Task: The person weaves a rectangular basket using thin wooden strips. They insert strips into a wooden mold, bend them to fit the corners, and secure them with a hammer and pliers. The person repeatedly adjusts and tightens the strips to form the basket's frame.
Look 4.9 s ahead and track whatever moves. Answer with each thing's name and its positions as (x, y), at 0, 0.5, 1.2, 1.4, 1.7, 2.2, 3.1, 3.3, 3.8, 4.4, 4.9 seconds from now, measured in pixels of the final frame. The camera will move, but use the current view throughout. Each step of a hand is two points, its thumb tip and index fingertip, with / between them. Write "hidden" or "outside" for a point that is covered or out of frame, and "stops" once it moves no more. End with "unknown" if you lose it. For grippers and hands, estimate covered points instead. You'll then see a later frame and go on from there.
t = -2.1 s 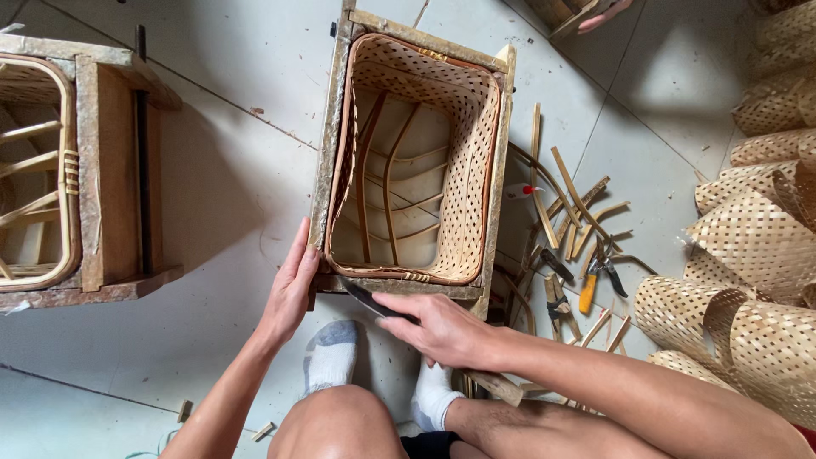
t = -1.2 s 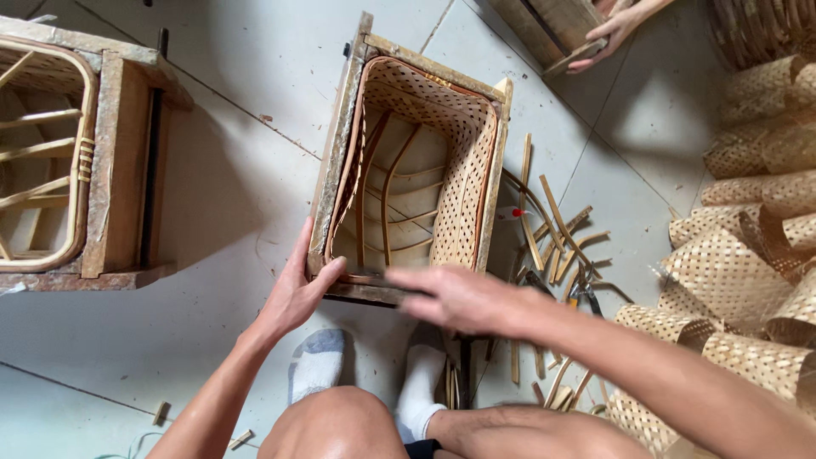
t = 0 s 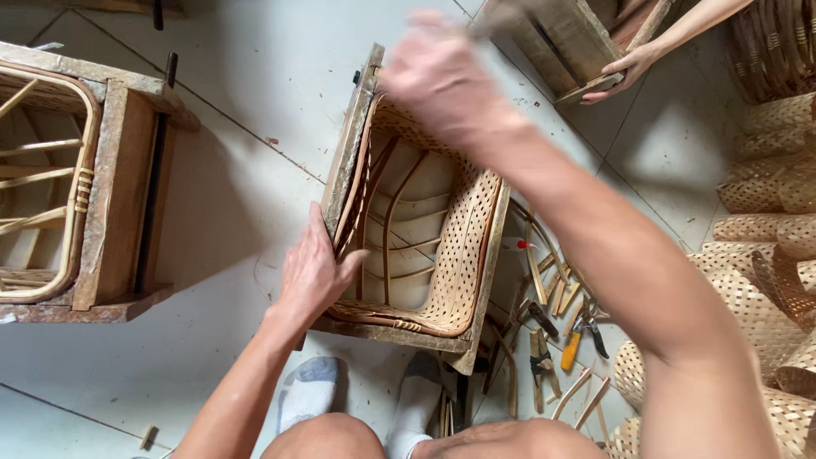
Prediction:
knife with black blade and long wooden handle: (440, 54) (501, 87) (483, 53) (482, 52) (474, 33) (476, 36) (598, 153) (578, 158) (591, 129) (522, 98) (527, 55)
wooden mold holding a woven basket: (414, 214) (411, 215) (416, 213) (418, 213) (418, 214) (420, 205) (425, 211) (399, 227) (405, 226) (415, 221) (415, 217)
left hand: (365, 252)/(307, 201) (383, 173)/(332, 113) (361, 178)/(330, 116) (362, 176)/(333, 116) (360, 174)/(333, 123) (372, 159)/(348, 103) (437, 147)/(415, 79) (472, 149)/(454, 88) (473, 147)/(447, 110) (384, 135)/(344, 78) (370, 133)/(346, 79)
right hand: (403, 69)/(408, 82) (456, 83)/(453, 86) (448, 71)/(449, 74) (446, 73)/(449, 73) (441, 63)/(446, 61) (439, 67)/(443, 66) (556, 139)/(556, 142) (539, 147)/(537, 151) (552, 135)/(551, 141) (478, 96)/(486, 104) (489, 80)/(494, 82)

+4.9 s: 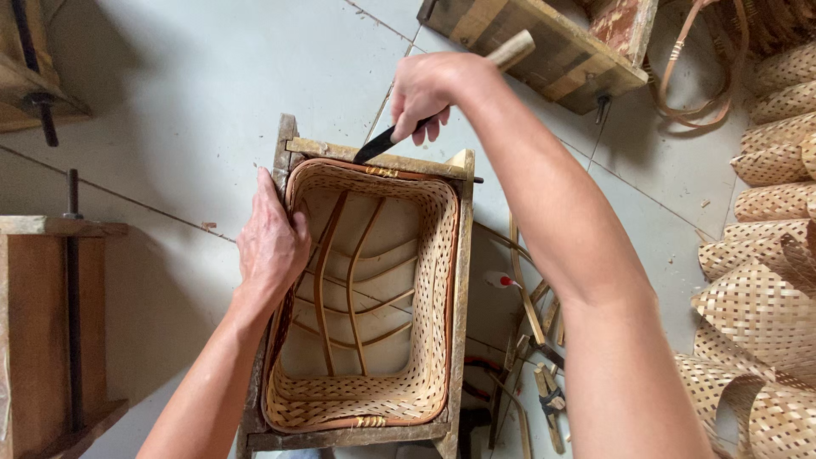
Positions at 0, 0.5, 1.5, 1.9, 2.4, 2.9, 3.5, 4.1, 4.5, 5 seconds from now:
knife with black blade and long wooden handle: (440, 102) (535, 179) (514, 383) outside outside outside hidden hidden hidden hidden
wooden mold holding a woven basket: (363, 293) (364, 300) (359, 292) (369, 307) (375, 315) (371, 318) (366, 292) (364, 307) (364, 318) (332, 331)
left hand: (294, 215)/(253, 167) (321, 215)/(288, 170) (457, 358)/(437, 313) (386, 458)/(390, 403) (391, 455)/(389, 414) (361, 387)/(310, 334) (312, 268)/(271, 265) (208, 206)/(258, 221) (287, 391)/(238, 350) outside/(208, 436)
right hand: (405, 137)/(412, 136) (487, 137)/(478, 140) (481, 312)/(468, 294) outside/(483, 445) outside (538, 447)/(536, 410) (484, 360)/(509, 328) (438, 298)/(475, 271) (434, 303)/(465, 285) (466, 266)/(496, 239)

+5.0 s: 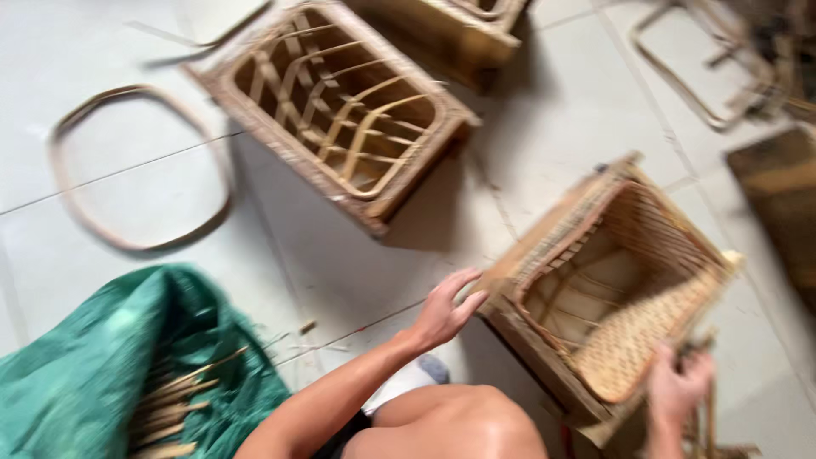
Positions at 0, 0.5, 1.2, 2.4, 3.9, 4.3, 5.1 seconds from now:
long thin pale wooden strip: hidden hidden (229, 349) (596, 400) (553, 364) (557, 351) (526, 345)
left hand: (481, 296)/(477, 273) (179, 380)/(181, 362) (228, 353)/(231, 346) (251, 281)/(274, 285) (609, 234)/(633, 189) (602, 243)/(632, 214) (543, 249)/(574, 207)
right hand: (661, 344)/(698, 348) (660, 352)/(670, 343) (640, 347)/(641, 344) outside (709, 350)/(767, 353) (682, 324)/(720, 317) (629, 309)/(662, 298)

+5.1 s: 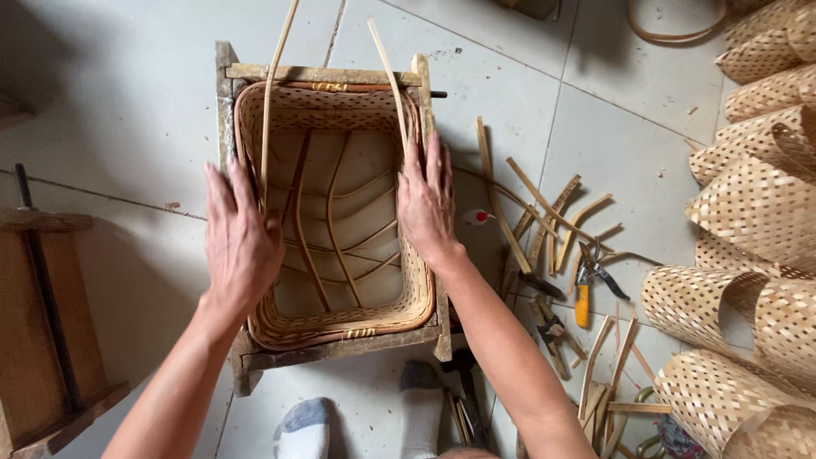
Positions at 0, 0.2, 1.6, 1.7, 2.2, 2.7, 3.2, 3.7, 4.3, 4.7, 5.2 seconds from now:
long thin pale wooden strip: (344, 324) (354, 314) (360, 361) (361, 361) (354, 373) (365, 367) (363, 351) (357, 357) (369, 375) (367, 375) (375, 373)
left hand: (268, 223)/(232, 161) (270, 251)/(234, 189) (437, 345)/(432, 340) (436, 346)/(434, 344) (433, 365)/(434, 359) (398, 118)/(388, 108) (344, 146)/(340, 152) (352, 153)/(345, 151) (387, 155)/(366, 113) (381, 152)/(361, 118) (287, 188)/(239, 144)
right hand: (402, 176)/(413, 138) (416, 174)/(424, 139) (409, 210)/(421, 170) (411, 212)/(420, 174) (421, 223)/(432, 185) (422, 227)/(432, 188) (420, 216)/(452, 184) (420, 185)/(431, 173) (410, 180)/(445, 147) (411, 174)/(423, 155) (303, 410)/(301, 377)

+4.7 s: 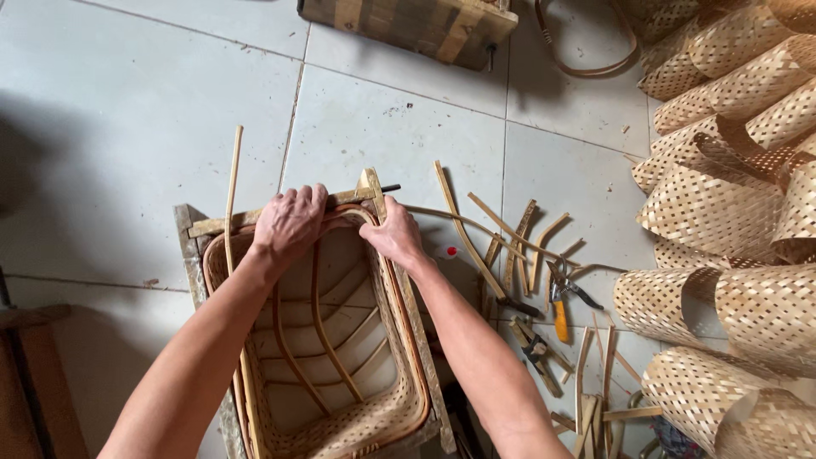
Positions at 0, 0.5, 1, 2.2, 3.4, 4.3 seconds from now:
knife with black blade and long wooden handle: (526, 398) (526, 398) (526, 398) hidden hidden (534, 414)
long thin pale wooden strip: (357, 439) (363, 437) (358, 427) (352, 427) (359, 423) (347, 403)
wooden mold holding a woven basket: (319, 342) (319, 342) (319, 342) (319, 342) (315, 329) (316, 317)
left hand: (339, 216)/(315, 188) (252, 269)/(199, 237) (220, 283)/(191, 244) (236, 249)/(156, 237) (216, 258)/(190, 244) (243, 314)/(214, 310)
right hand: (370, 232)/(380, 210) outside/(290, 456) outside/(290, 447) (266, 227)/(271, 226) (442, 343)/(442, 321) (516, 389)/(533, 373)

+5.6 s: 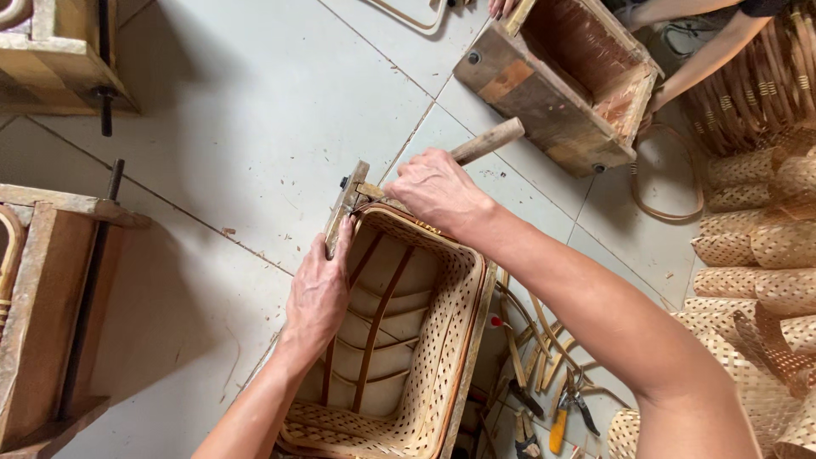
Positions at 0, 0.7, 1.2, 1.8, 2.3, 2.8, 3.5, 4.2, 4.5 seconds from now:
knife with black blade and long wooden handle: (440, 164) (360, 114) (467, 129) (448, 163) (435, 148) (482, 356) outside outside (428, 371)
wooden mold holding a woven basket: (383, 338) (378, 336) (379, 327) (385, 335) (378, 332) (382, 324) (397, 327) stops
left hand: (326, 273)/(343, 218) (316, 281)/(341, 220) (314, 279)/(335, 222) (324, 276)/(338, 218) (325, 276)/(333, 218) (335, 287)/(333, 218) (331, 352)/(299, 279) (333, 366)/(293, 296) (318, 412)/(266, 353)
right hand: (404, 190)/(405, 194) (351, 150)/(351, 145) (420, 150)/(423, 150) (412, 179)/(420, 188) (403, 182)/(409, 178) (411, 318)/(404, 309) outside outside (391, 385)/(364, 363)

